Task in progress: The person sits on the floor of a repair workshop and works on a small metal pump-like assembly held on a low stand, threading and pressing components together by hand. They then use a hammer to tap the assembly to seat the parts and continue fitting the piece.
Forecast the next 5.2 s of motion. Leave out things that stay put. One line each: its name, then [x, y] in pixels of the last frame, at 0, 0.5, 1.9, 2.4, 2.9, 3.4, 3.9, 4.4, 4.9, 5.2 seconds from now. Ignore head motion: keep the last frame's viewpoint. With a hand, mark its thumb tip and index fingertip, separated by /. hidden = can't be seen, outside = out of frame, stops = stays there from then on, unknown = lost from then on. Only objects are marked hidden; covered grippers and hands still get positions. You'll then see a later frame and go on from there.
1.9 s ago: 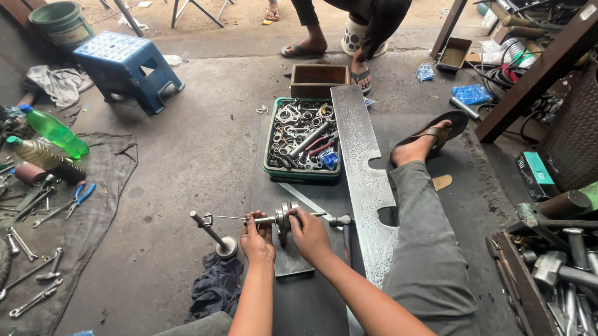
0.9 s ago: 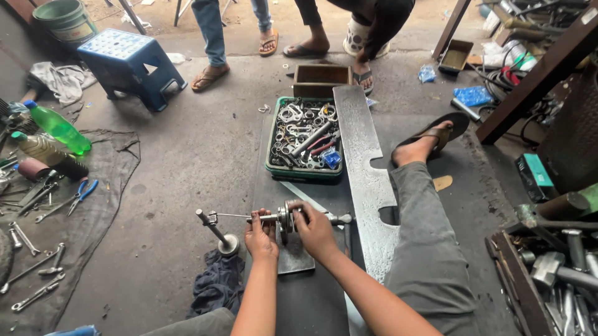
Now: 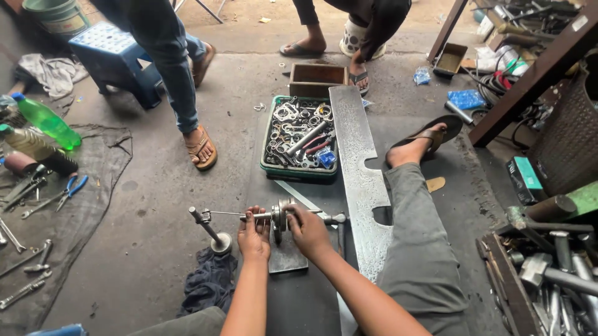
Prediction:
left hand: [248, 213]/[250, 210] [251, 217]/[249, 210] [253, 217]/[250, 213] [253, 213]/[250, 214] [249, 211]/[249, 213] [247, 210]/[249, 213] [229, 217]/[250, 209] [224, 223]/[250, 211] stops

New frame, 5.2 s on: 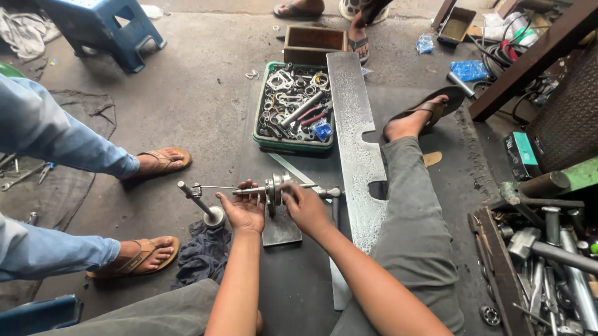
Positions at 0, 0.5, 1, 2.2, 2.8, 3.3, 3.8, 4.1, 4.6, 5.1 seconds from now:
left hand: [215, 195]/[243, 186] [216, 196]/[242, 190] [215, 196]/[242, 191] [225, 189]/[225, 189] [227, 191]/[228, 190] [235, 192]/[238, 189] [273, 196]/[270, 183] [274, 193]/[269, 179] [273, 193]/[269, 180] [266, 196]/[265, 183]

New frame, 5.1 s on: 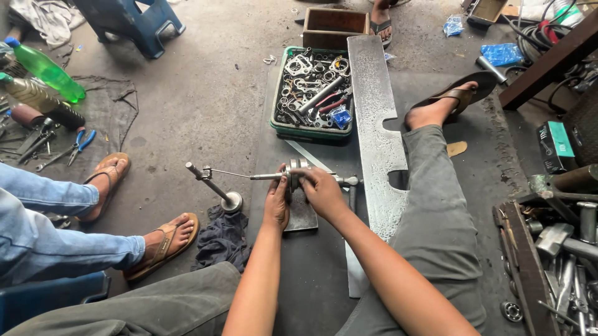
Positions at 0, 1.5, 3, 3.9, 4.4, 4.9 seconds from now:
left hand: [284, 178]/[284, 166] [261, 170]/[262, 164] [288, 176]/[284, 164] [282, 171]/[279, 166] [285, 174]/[284, 163] [293, 178]/[288, 163]
right hand: [303, 179]/[294, 169] [313, 170]/[307, 159] [328, 177]/[321, 183] [299, 195]/[301, 192] [298, 172]/[293, 167] [305, 167]/[299, 160]

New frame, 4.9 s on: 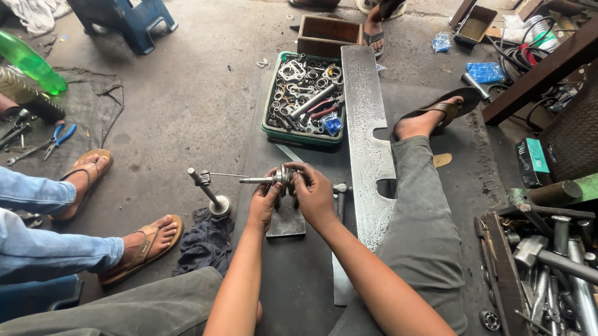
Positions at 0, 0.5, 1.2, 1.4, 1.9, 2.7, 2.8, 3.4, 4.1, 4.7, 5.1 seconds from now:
left hand: [281, 184]/[277, 169] [279, 185]/[275, 169] [280, 185]/[276, 169] [279, 184]/[275, 169] [279, 185]/[273, 168] [274, 185]/[271, 172] [274, 184]/[271, 172] [274, 184]/[271, 172] [255, 173]/[253, 173] stops

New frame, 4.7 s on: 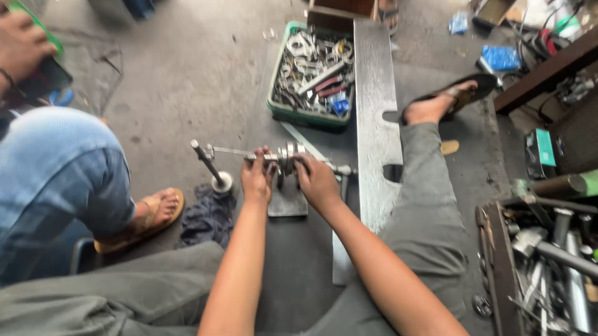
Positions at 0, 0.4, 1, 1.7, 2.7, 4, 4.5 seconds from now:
left hand: [260, 151]/[259, 150] [264, 153]/[261, 154] [268, 156]/[268, 155] [268, 156]/[272, 152] [268, 158]/[272, 155] [274, 162]/[275, 155] [276, 164]/[271, 156]

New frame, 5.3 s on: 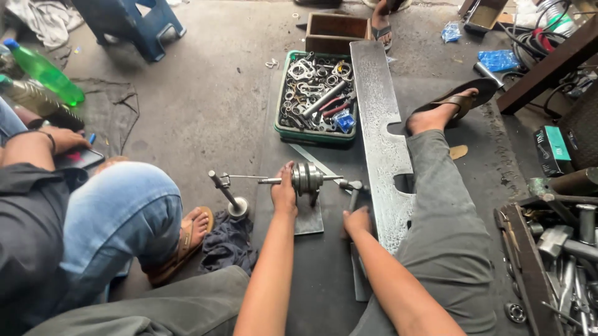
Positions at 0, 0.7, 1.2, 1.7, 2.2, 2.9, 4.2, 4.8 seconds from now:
ball-peen hammer: [354, 201] [347, 203] [340, 184] [351, 175] [343, 181] [355, 174] [333, 118] [333, 118]
left hand: [287, 166]/[292, 162] [274, 176]/[276, 169] [278, 175]/[278, 170] [278, 174]/[279, 170] [279, 173]/[279, 171] [280, 176]/[281, 172] [300, 178]/[292, 166] [297, 178]/[291, 165]
right hand: [343, 210]/[363, 209] [345, 204]/[346, 209] [336, 200]/[343, 188] [340, 194]/[342, 186] [341, 193]/[346, 191] [343, 185]/[346, 183] [338, 174]/[338, 164] [336, 168]/[334, 172]

